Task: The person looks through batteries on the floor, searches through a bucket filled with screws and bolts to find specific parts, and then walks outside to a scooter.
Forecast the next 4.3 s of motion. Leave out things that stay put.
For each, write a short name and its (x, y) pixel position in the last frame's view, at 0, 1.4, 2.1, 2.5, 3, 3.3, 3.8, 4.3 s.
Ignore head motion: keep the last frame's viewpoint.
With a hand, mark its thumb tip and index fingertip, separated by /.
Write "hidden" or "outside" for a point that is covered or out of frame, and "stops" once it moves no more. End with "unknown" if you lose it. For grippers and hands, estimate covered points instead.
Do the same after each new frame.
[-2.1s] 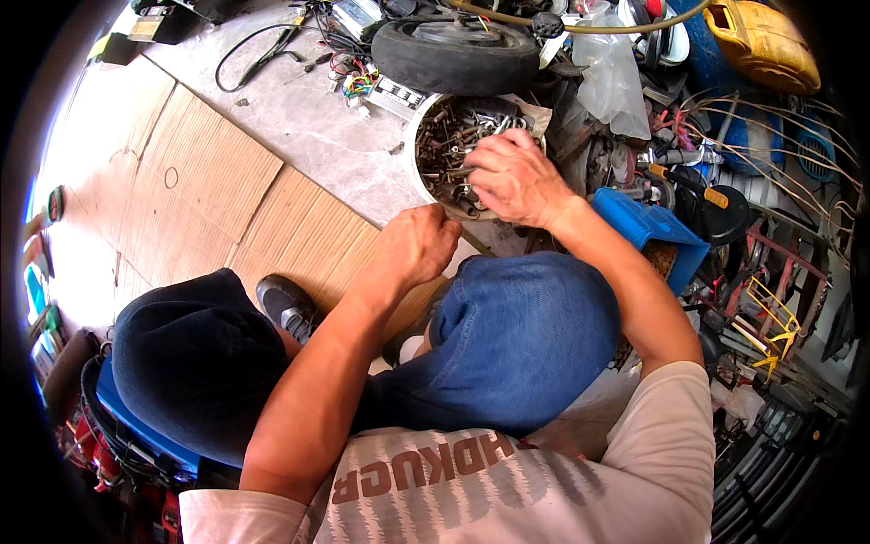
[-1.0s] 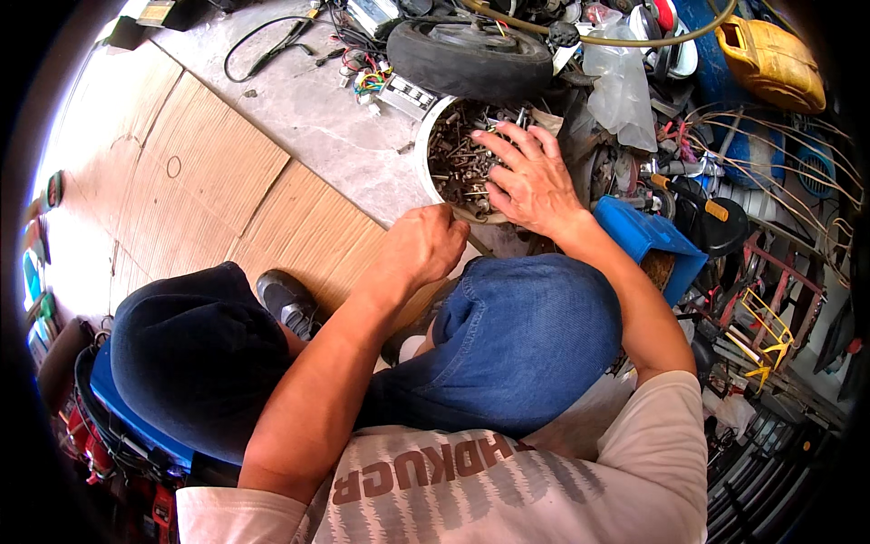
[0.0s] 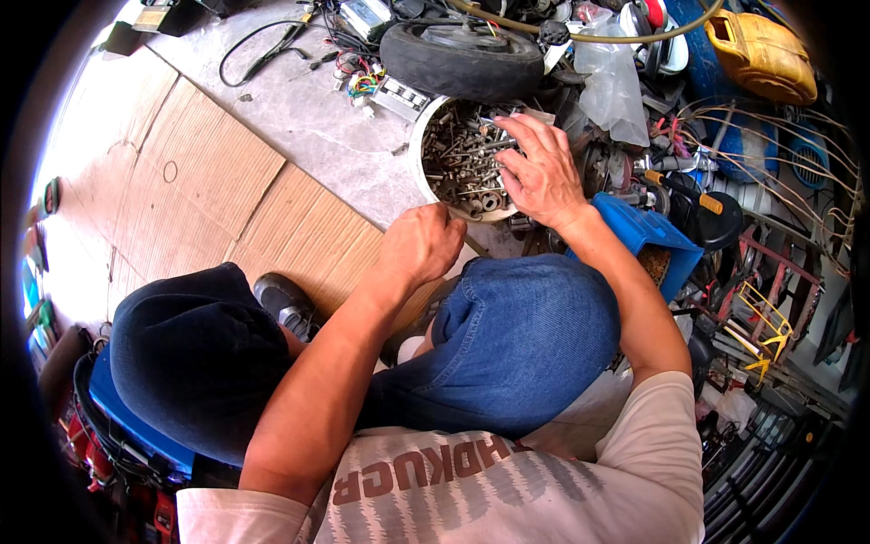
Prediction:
right hand: (508, 168)/(508, 159) (497, 129)/(490, 120) (479, 180)/(464, 170) (509, 187)/(492, 176) (493, 182)/(470, 169) (503, 205)/(489, 197) (504, 182)/(503, 180) (505, 194)/(486, 180)

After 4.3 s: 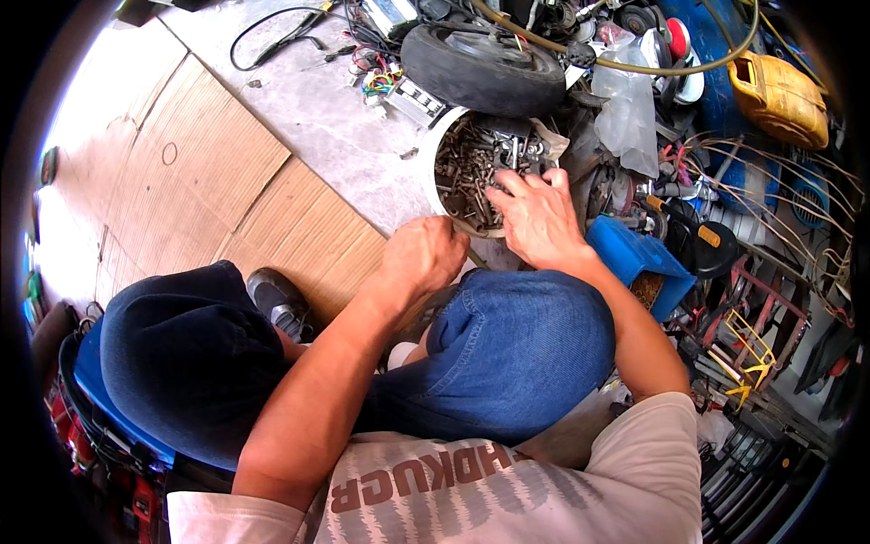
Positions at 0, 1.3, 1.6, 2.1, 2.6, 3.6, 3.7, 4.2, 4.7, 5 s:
right hand: (513, 211)/(495, 195) (489, 180)/(479, 161) (506, 210)/(491, 191) (513, 217)/(502, 198) (517, 218)/(506, 202) (504, 218)/(493, 204) (500, 211)/(489, 195) (494, 225)/(484, 208) (500, 222)/(492, 210) (475, 175)/(463, 149)

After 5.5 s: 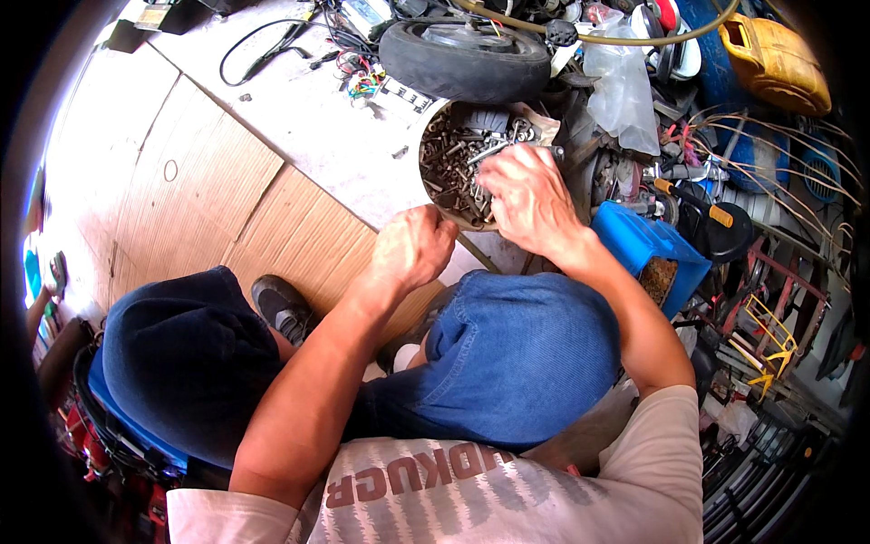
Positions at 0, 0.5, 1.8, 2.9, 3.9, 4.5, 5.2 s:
right hand: (494, 192)/(483, 180) (478, 149)/(455, 121) (484, 217)/(468, 206) (486, 152)/(470, 140) (484, 214)/(470, 195) (491, 162)/(480, 132) (472, 206)/(461, 181)

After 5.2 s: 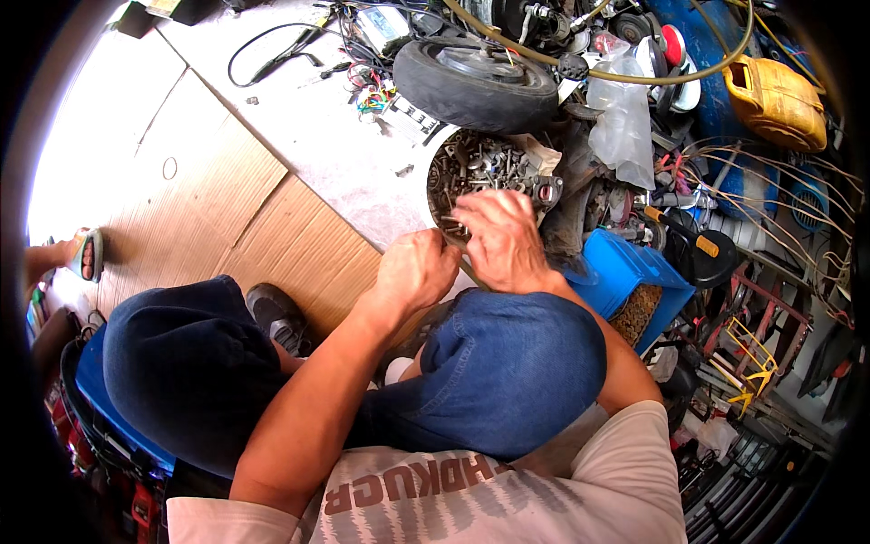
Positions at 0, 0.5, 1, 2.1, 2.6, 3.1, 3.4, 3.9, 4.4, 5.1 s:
left hand: (452, 249)/(438, 259) (449, 246)/(431, 256) (451, 248)/(433, 259) (450, 251)/(432, 255) (448, 250)/(432, 255) (449, 250)/(432, 256) (446, 248)/(431, 255) (440, 243)/(433, 253) (427, 218)/(428, 236) (428, 217)/(428, 233)
right hand: (473, 229)/(464, 205) (456, 207)/(445, 183) (522, 184)/(509, 161) (476, 220)/(451, 192) (548, 179)/(560, 159) (521, 194)/(527, 165) (503, 185)/(509, 154) (524, 189)/(523, 160) (530, 154)/(518, 160) (489, 146)/(469, 138)

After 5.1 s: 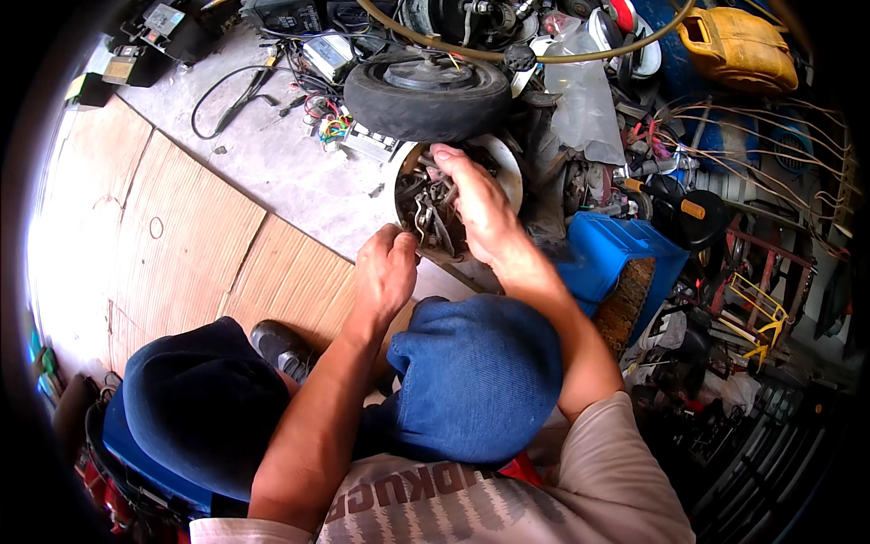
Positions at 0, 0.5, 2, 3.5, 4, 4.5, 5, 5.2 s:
white bucket of screws and bolts: (454, 196) (454, 196) (454, 196) (454, 196) (439, 194) stops
scooter wheel with black tire: (426, 95) (426, 95) (426, 95) (426, 95) (446, 47) (432, 53) (431, 54) (451, 47)
left hand: (403, 234)/(407, 248) (395, 231)/(402, 251) (244, 206)/(235, 215) (364, 132)/(358, 140) outside/(398, 17) (411, 12)/(389, 34) (424, 31)/(395, 49) (460, 12)/(424, 30)
right hand: (446, 156)/(427, 150) (545, 158)/(521, 153) (435, 215)/(432, 176) (425, 237)/(433, 197) (481, 200)/(515, 167) (494, 202)/(519, 166) stops

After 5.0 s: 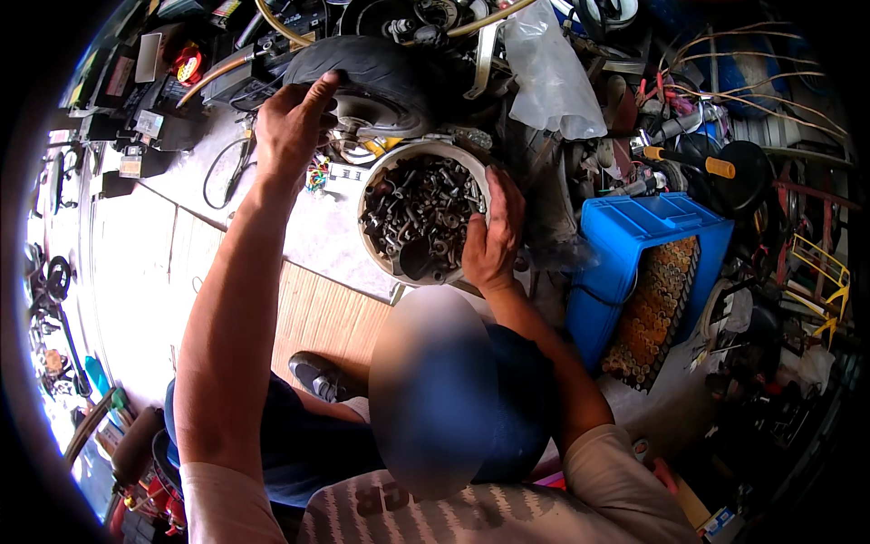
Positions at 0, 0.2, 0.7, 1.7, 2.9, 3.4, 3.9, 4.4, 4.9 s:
scooter wheel with black tire: (360, 87) (378, 72) (387, 82) stops
left hand: (336, 73)/(331, 94) (366, 38)/(350, 65) (358, 89)/(346, 111) (405, 243)/(418, 226) (410, 240)/(422, 225) (409, 246)/(428, 232) (407, 268)/(422, 258) (368, 167)/(360, 186) (325, 217)/(340, 225)
right hand: (480, 215)/(495, 169) (479, 217)/(493, 171) (487, 213)/(499, 168) (503, 214)/(502, 191) (501, 217)/(501, 192) (500, 218)/(500, 192) (498, 219)/(500, 192) (494, 234)/(501, 216) (449, 207)/(440, 218)

